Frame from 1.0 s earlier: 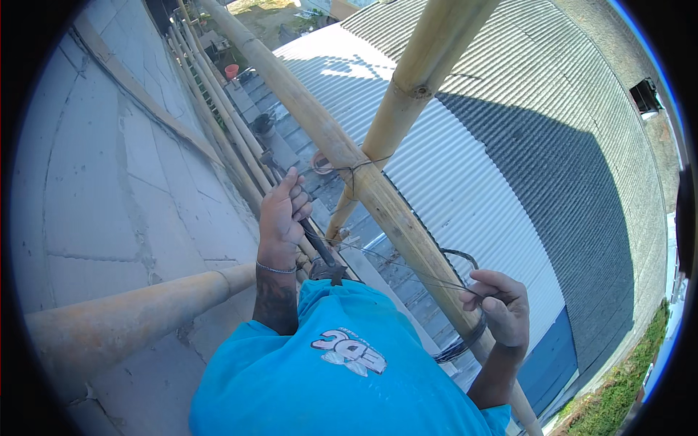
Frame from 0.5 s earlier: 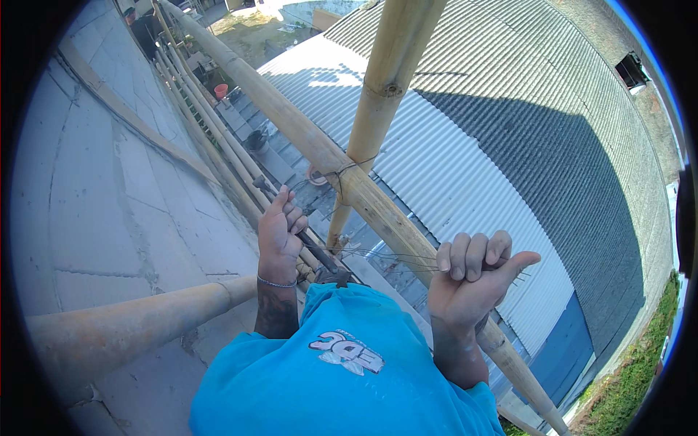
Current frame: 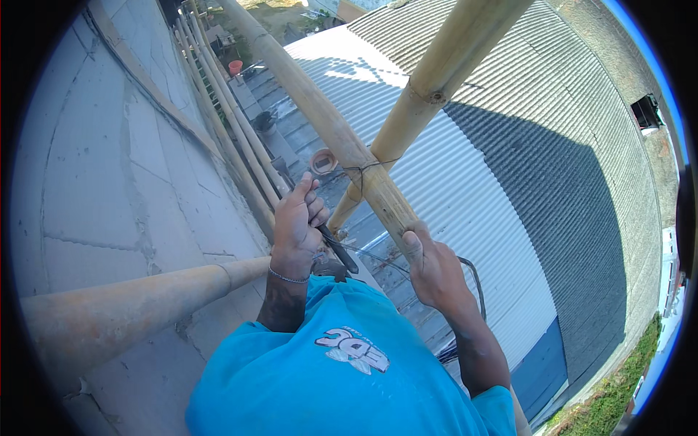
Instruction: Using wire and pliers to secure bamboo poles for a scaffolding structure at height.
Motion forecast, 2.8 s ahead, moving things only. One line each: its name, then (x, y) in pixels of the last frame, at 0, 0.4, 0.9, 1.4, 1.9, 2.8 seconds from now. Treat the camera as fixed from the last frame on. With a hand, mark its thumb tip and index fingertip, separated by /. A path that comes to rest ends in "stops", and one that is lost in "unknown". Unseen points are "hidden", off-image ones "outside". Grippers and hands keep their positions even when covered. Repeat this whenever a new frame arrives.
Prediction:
dark metal pincer pliers: (324, 229) (322, 229) (303, 194) (313, 207) (315, 205) (390, 172)
thin tie wire strands: (382, 258) (371, 264) (357, 255) (342, 244) (337, 233) hidden
left hand: (305, 175)/(314, 184) (305, 174)/(314, 182) (313, 184)/(319, 195) (322, 190)/(328, 205) (324, 197)/(330, 212) (362, 165)/(373, 222)
right hand: (418, 230)/(425, 233) (380, 280)/(397, 275) (294, 280)/(316, 255) (346, 209)/(341, 229) (323, 226)/(326, 243) (399, 262)/(416, 183)

